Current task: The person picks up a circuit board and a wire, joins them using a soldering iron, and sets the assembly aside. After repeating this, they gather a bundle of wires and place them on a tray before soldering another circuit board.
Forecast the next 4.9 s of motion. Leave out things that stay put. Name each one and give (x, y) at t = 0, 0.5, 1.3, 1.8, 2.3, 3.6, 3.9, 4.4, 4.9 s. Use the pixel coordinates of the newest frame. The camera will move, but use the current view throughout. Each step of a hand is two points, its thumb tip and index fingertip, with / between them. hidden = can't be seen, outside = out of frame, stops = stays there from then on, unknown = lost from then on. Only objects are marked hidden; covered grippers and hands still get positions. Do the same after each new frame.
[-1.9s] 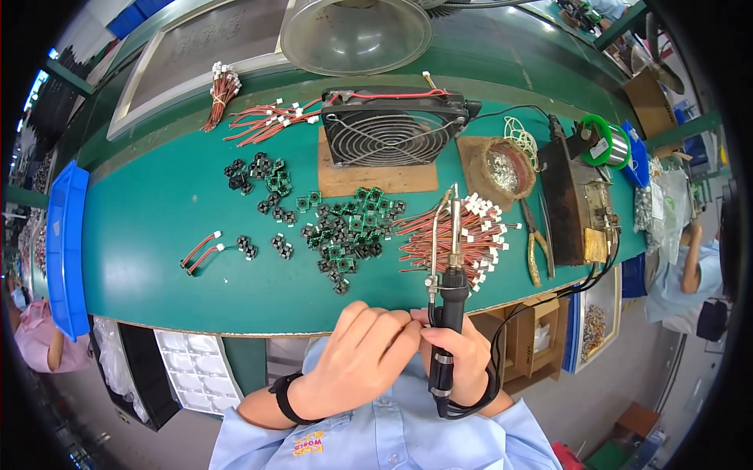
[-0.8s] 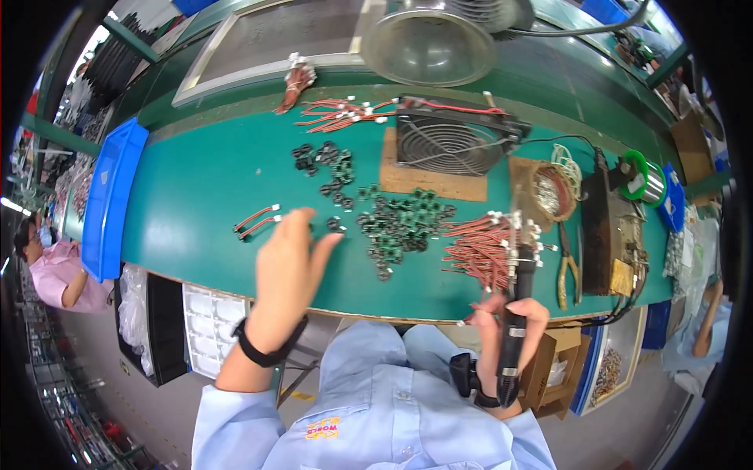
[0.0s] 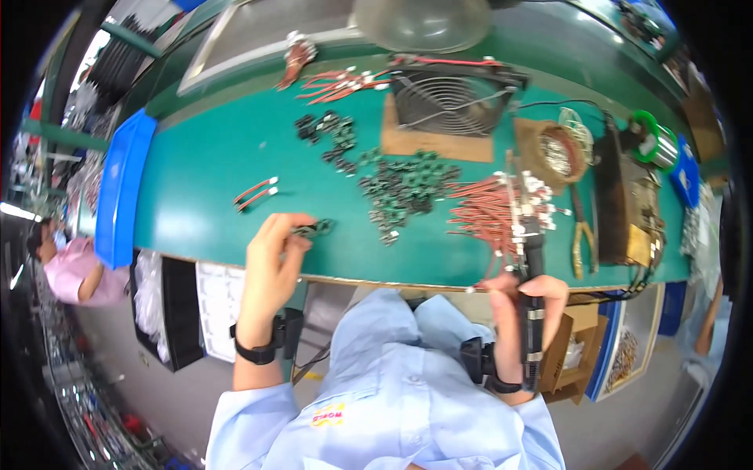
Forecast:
black soldering iron with solder feed tube: (532, 261) (499, 250) (458, 245) stops
red and black wire with white connector: (485, 283) (466, 304) (414, 299) stops
left hand: (297, 243)/(307, 226) (400, 282)/(417, 266) (386, 282)/(406, 277) (388, 284)/(407, 276) (388, 284)/(404, 274) stops
right hand: (489, 296)/(526, 282) (451, 309)/(495, 284) (423, 304)/(447, 286) (421, 307)/(448, 289) (422, 305)/(447, 287) (417, 306)/(448, 283) (420, 306)/(448, 284) (423, 301)/(452, 280) (423, 303)/(454, 280)

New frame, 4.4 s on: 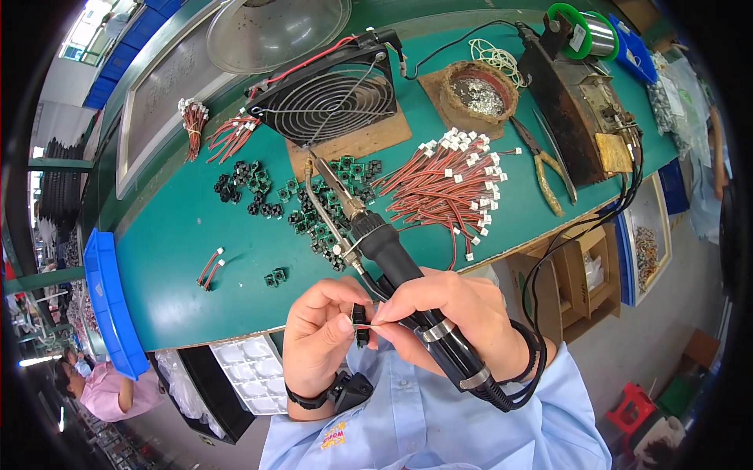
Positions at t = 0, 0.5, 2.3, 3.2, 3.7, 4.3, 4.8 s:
black soldering iron with solder feed tube: (388, 254) (387, 257) (402, 245) (438, 316) stops
red and black wire with white connector: (371, 327) (371, 329) (386, 310) (354, 223) stops
small green and black circuit board: (360, 324) (360, 325) (371, 319) (331, 257) stops
left hand: (342, 322)/(355, 300) (343, 322)/(351, 299) (362, 325)/(359, 308) (333, 261)/(323, 260) stops
right hand: (382, 326)/(391, 305) (381, 329)/(391, 306) (392, 325)/(398, 293) (443, 343)/(439, 319) stops

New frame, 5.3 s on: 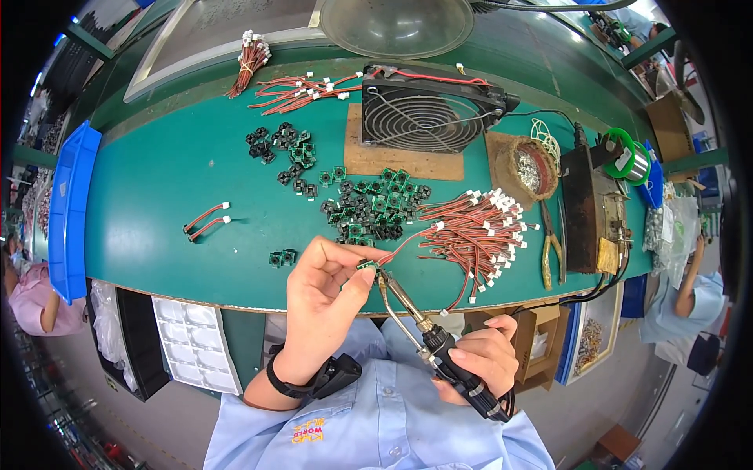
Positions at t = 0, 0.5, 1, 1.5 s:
black soldering iron with solder feed tube: (442, 348) (444, 349) (452, 356) (540, 288)
left hand: (371, 272)/(359, 264) (373, 275)/(363, 268) (372, 274)/(359, 266) (355, 277)/(348, 272)

